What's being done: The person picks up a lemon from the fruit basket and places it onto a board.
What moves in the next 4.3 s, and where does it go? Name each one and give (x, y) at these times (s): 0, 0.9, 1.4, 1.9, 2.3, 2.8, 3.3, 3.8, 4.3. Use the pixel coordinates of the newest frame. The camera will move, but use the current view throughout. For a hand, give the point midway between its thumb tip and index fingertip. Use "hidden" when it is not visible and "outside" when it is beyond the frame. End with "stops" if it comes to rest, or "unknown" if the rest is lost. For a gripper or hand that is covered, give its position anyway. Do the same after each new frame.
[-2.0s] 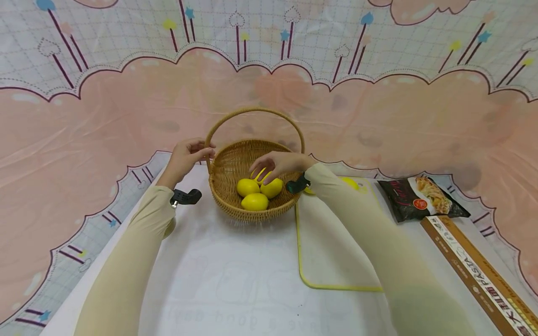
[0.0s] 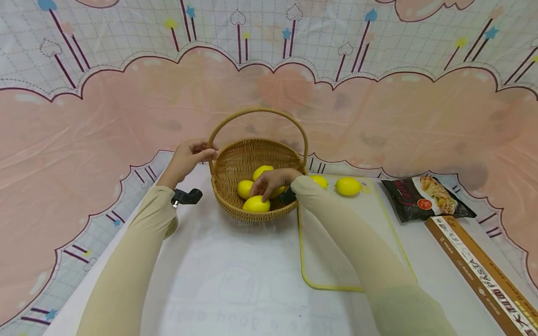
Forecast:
yellow lemon: (256, 204) (258, 205) (258, 205) (258, 203) (252, 194) (248, 182) (249, 170) (268, 173) (301, 185)
right hand: (251, 199) (253, 201) (253, 204) (253, 202) (249, 193) (246, 180) (247, 169) (265, 172) (298, 185)

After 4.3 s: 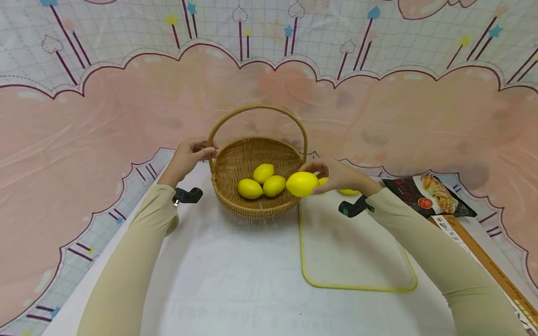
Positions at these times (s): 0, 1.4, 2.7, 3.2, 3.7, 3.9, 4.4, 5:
yellow lemon: (302, 184) (320, 198) (317, 202) (317, 203) (319, 204) (320, 203) (320, 203) (315, 205)
right hand: (299, 184) (315, 198) (311, 202) (313, 203) (313, 204) (314, 203) (315, 203) (322, 186)

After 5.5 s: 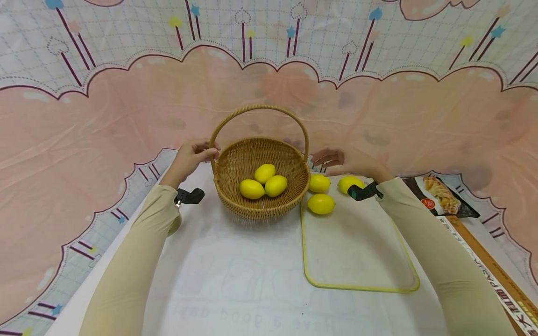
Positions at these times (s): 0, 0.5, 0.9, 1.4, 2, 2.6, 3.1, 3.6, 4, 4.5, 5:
yellow lemon: (276, 186) (276, 186) (276, 186) (276, 186) (276, 186) (269, 196) (268, 198) (268, 200) (265, 199) (266, 198) (260, 193)
right hand: (311, 167) (276, 169) (262, 169) (261, 171) (265, 176) (261, 187) (261, 193) (261, 197) (259, 196) (260, 195) (255, 190)

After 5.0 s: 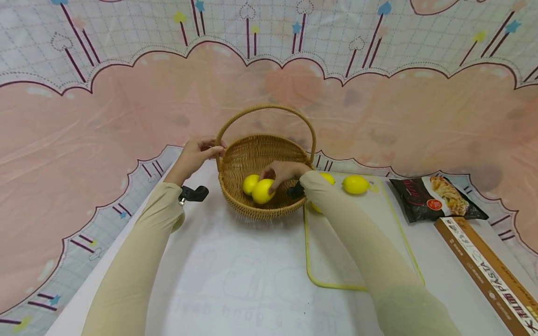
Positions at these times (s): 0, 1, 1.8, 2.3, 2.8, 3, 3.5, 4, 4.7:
yellow lemon: (264, 191) (261, 170) (266, 159) (276, 165) (309, 176) (328, 182) (360, 190) (361, 199) (356, 205)
right hand: (259, 188) (257, 167) (263, 158) (273, 163) (307, 175) (325, 180) (357, 190) (358, 198) (354, 204)

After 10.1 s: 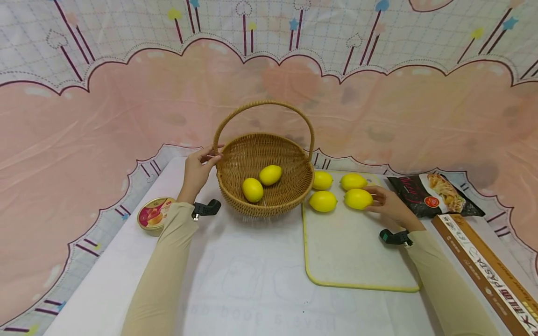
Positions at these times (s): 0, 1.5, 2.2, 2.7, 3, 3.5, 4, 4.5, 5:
right hand: (357, 199) (300, 166) (251, 172) (244, 176) (246, 179) (247, 186) (249, 190) (249, 192) (248, 196)

